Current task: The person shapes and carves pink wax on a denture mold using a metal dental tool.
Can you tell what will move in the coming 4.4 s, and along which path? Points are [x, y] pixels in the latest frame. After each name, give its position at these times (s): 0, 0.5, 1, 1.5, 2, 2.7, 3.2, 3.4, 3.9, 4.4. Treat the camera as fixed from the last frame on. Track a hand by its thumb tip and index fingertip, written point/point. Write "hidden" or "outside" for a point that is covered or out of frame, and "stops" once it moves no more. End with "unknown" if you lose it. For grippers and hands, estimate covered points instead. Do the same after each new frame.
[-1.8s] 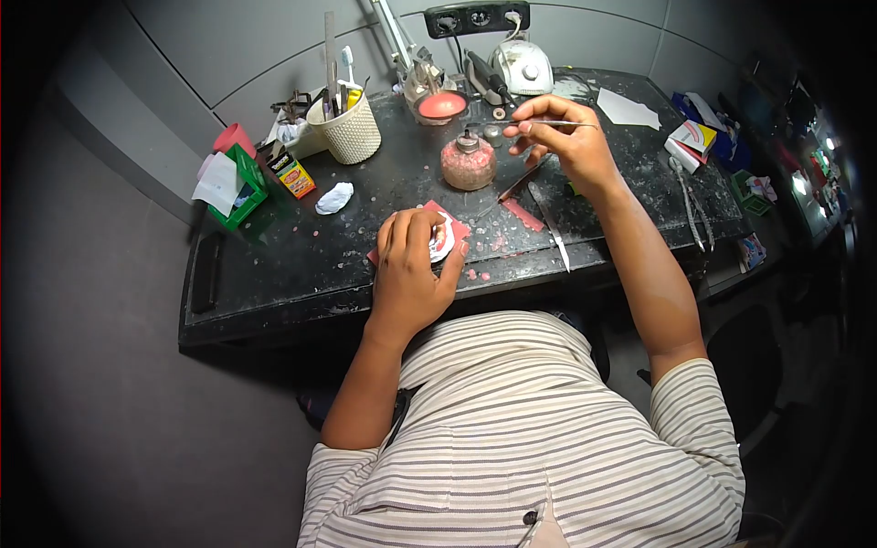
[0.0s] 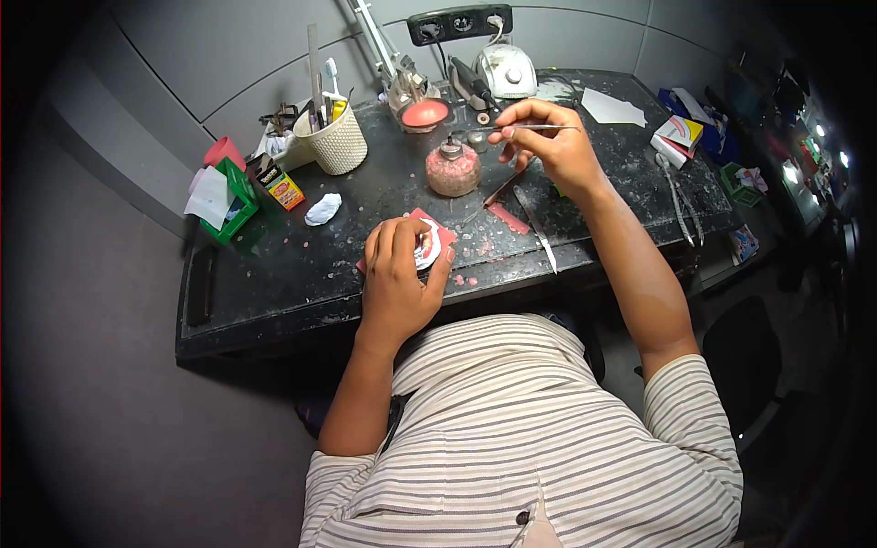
metal dental wax tool: [518, 127] [518, 127] [519, 128] [516, 126] [683, 141] [671, 161] [542, 114] [512, 116] stops
right hand: [508, 131]/[500, 124] [509, 132]/[500, 125] [509, 132]/[500, 125] [509, 126]/[501, 122] [682, 137]/[672, 136] [670, 149]/[669, 153] [539, 109]/[534, 111] [513, 113]/[509, 113] [522, 105]/[511, 114] [529, 102]/[515, 113]

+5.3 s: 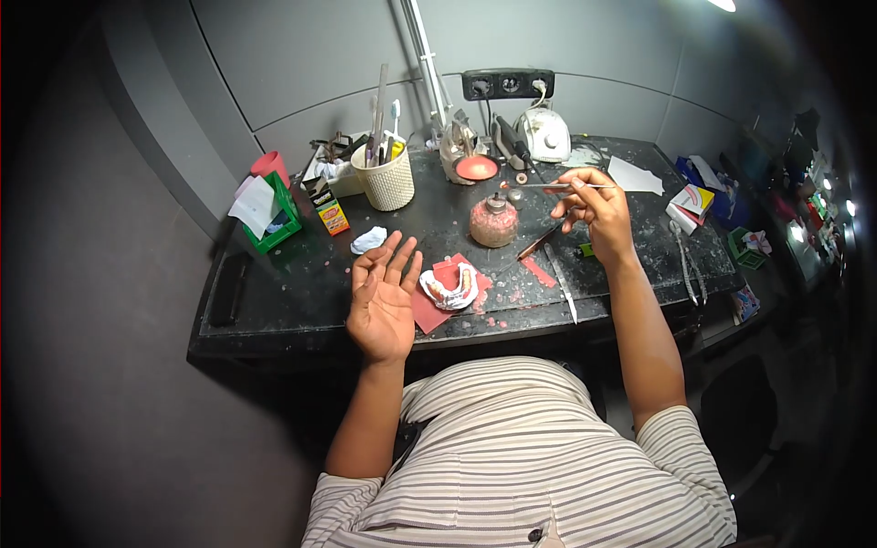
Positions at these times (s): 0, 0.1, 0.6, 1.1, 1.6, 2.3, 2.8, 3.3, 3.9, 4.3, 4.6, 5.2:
metal dental wax tool: [556, 186] [558, 185] [557, 187] [552, 187] [555, 188] [553, 187] [554, 186] [582, 175] [567, 186] [561, 185] stops
left hand: [368, 277]/[382, 248] [371, 278]/[383, 248] [417, 404]/[427, 385] [383, 414]/[376, 405] [390, 418]/[383, 410] [390, 424]/[384, 416] [388, 424]/[382, 416] [380, 418]/[375, 410] [339, 392]/[342, 376] [356, 279]/[358, 269] [395, 268]/[379, 266] [398, 274]/[382, 279]
right hand: [576, 179]/[563, 181] [576, 178]/[563, 180] [574, 180]/[561, 181] [567, 183]/[556, 183] [568, 183]/[556, 183] [571, 180]/[558, 181] [569, 180]/[558, 184] [593, 171]/[579, 170] [567, 182]/[555, 184] stops

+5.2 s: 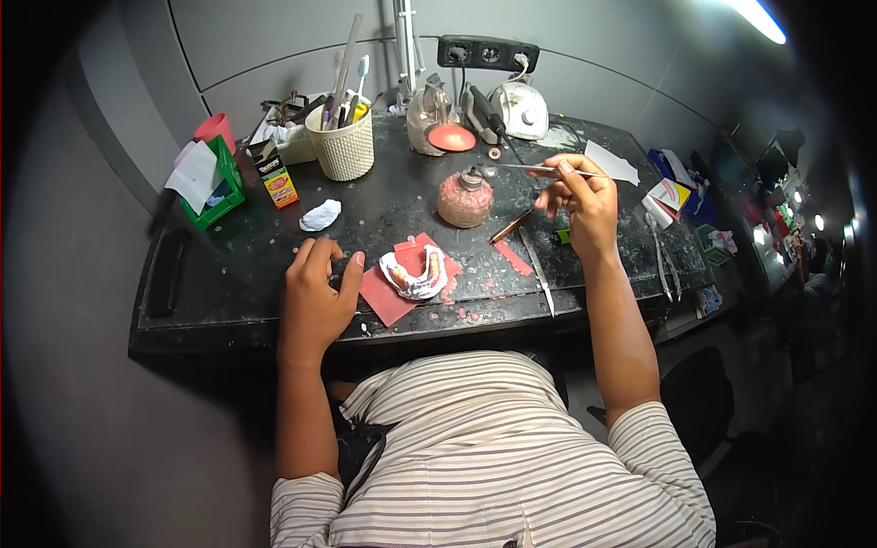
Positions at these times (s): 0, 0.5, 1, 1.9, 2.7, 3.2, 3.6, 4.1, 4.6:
metal dental wax tool: [545, 170] [545, 169] [545, 169] [667, 240] [670, 242] [667, 253] [660, 254] [612, 228] [602, 216]
white denture mold with pink wax: [414, 274] [414, 274] [414, 274] [414, 274] [414, 274] [414, 274] [414, 274] [423, 271] [421, 255]
right hand: [565, 163]/[549, 165] [563, 164]/[548, 165] [562, 164]/[547, 166] [671, 230]/[664, 221] [699, 267]/[680, 243] [686, 284]/[683, 259] [678, 286]/[677, 260] [648, 249]/[628, 227] [632, 234]/[615, 212]

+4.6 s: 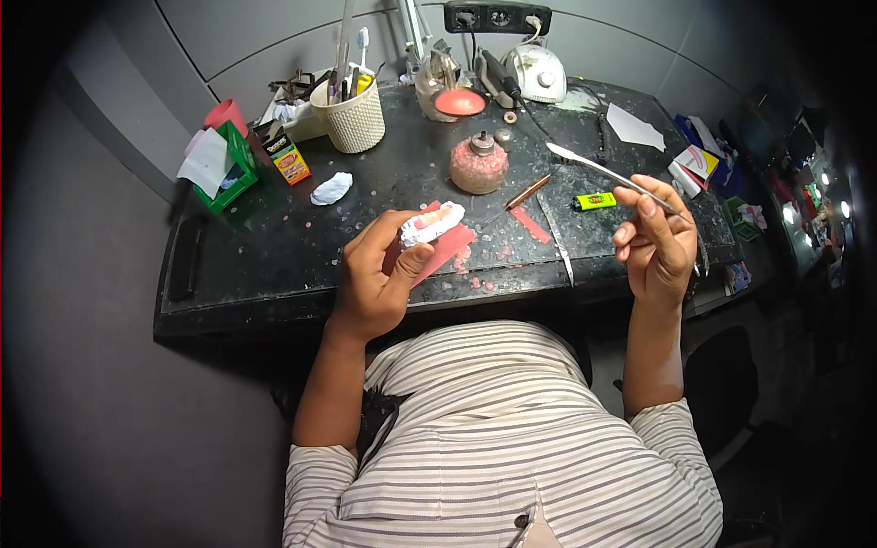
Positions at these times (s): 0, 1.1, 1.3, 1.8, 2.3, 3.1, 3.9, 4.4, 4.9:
metal dental wax tool: [621, 181] [551, 270] [551, 269] [550, 270] [557, 268] [549, 288] [547, 277] [530, 301] [519, 324]
white denture mold with pink wax: [432, 223] [436, 286] [437, 286] [436, 286] [440, 296] [439, 305] [438, 310] [416, 344] [412, 354]
left hand: [433, 245]/[424, 222] [465, 299]/[442, 280] [463, 300]/[442, 281] [463, 298]/[441, 282] [452, 309]/[443, 289] [425, 313]/[444, 298] [423, 309]/[445, 302] [393, 239]/[413, 341] [415, 244]/[416, 355]
right hand: [653, 200]/[635, 176] [570, 274]/[562, 263] [569, 274]/[559, 263] [565, 274]/[555, 263] [577, 269]/[565, 258] [566, 288]/[555, 278] [565, 285]/[556, 274] [552, 301]/[542, 294] [531, 330]/[523, 324]

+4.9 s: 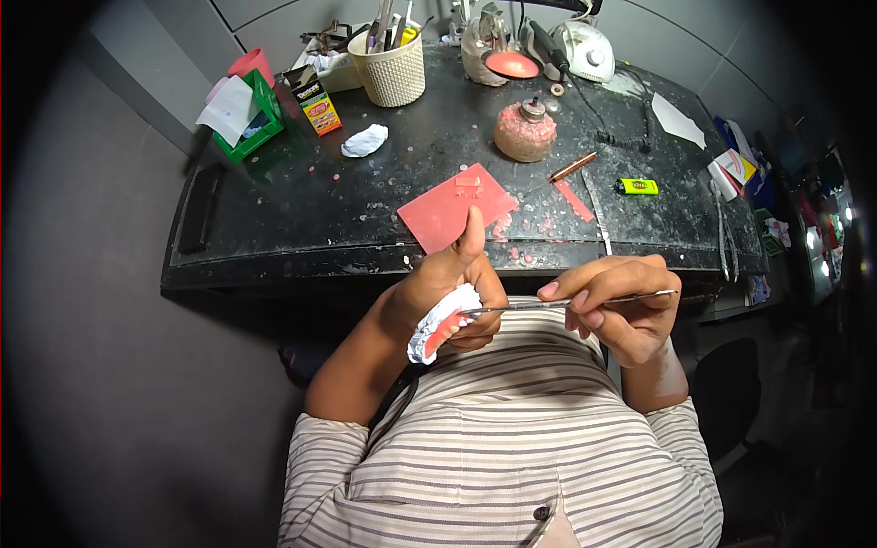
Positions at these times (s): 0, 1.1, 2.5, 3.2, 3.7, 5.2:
metal dental wax tool: [570, 303] [576, 298] [664, 176] [582, 68] [586, 68] [592, 175]
white denture mold with pink wax: [443, 323] [452, 303] [468, 234] [467, 222] [465, 221] [482, 205]
left hand: [462, 203]/[450, 325] [428, 186]/[453, 301] [401, 187]/[469, 236] [405, 175]/[461, 228] [402, 176]/[463, 227] [483, 215]/[487, 175]
right hand: [581, 311]/[575, 303] [588, 307]/[580, 295] [657, 175]/[649, 158] [589, 68]/[578, 66] [598, 65]/[584, 65] [596, 171]/[589, 177]

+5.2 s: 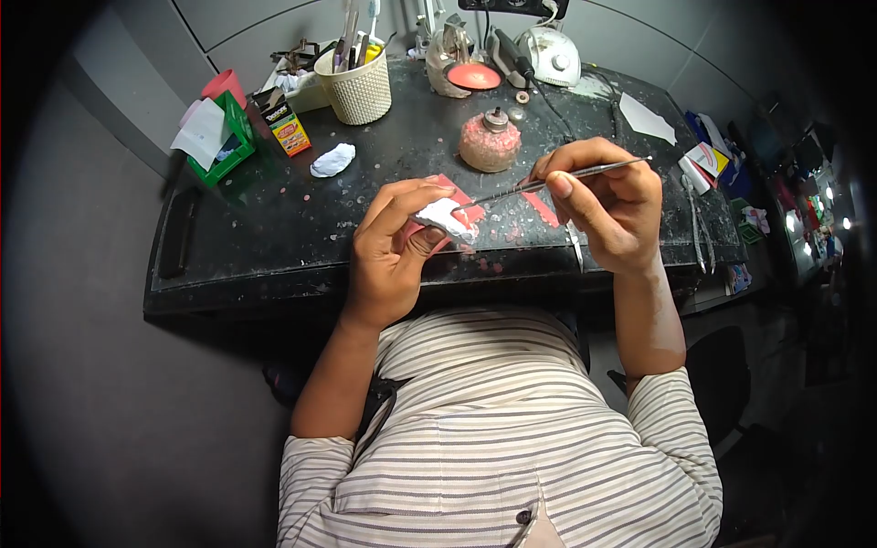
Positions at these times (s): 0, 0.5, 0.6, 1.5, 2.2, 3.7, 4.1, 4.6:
metal dental wax tool: [551, 182] [551, 184] [551, 184] [570, 99] [570, 102] [570, 101] [570, 102] [523, 181]
white denture mold with pink wax: [445, 219] [445, 219] [445, 219] [376, 191] [379, 209] [388, 228] [389, 227] [398, 227]
left hand: [447, 229]/[449, 190] [446, 228]/[447, 189] [446, 227]/[447, 188] [343, 180]/[378, 157] [326, 175]/[401, 157] [349, 185]/[426, 197] [348, 184]/[425, 197] [361, 192]/[427, 196]
right hand: [555, 178]/[549, 185] [557, 179]/[550, 190] [557, 179]/[552, 184] [582, 93]/[573, 92] [583, 96]/[574, 94] [587, 98]/[578, 95] [586, 96]/[578, 95] [546, 182]/[532, 170]

